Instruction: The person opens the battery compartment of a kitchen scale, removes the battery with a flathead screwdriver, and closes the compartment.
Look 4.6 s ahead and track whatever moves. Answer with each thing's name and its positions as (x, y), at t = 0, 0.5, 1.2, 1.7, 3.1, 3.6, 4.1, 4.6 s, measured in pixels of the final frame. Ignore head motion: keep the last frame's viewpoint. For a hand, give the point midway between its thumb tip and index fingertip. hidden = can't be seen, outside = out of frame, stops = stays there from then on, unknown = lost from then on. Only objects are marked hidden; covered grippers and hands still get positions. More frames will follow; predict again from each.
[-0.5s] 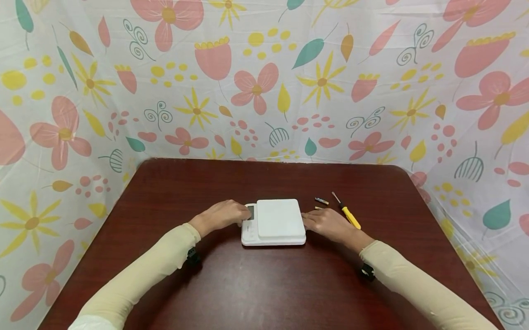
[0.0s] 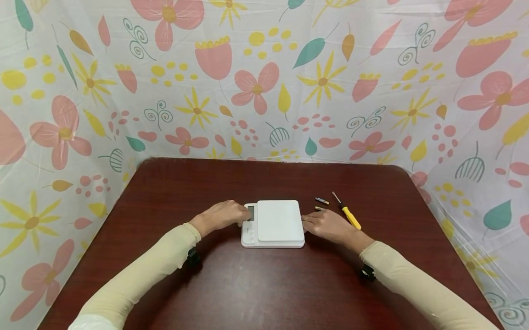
left hand: (250, 222) (249, 217) (256, 212) (257, 212) (254, 217) (253, 218) (250, 227) (252, 241)
right hand: (312, 222) (320, 231) (313, 238) (308, 245) (313, 246) (315, 237) (313, 223) (303, 211)

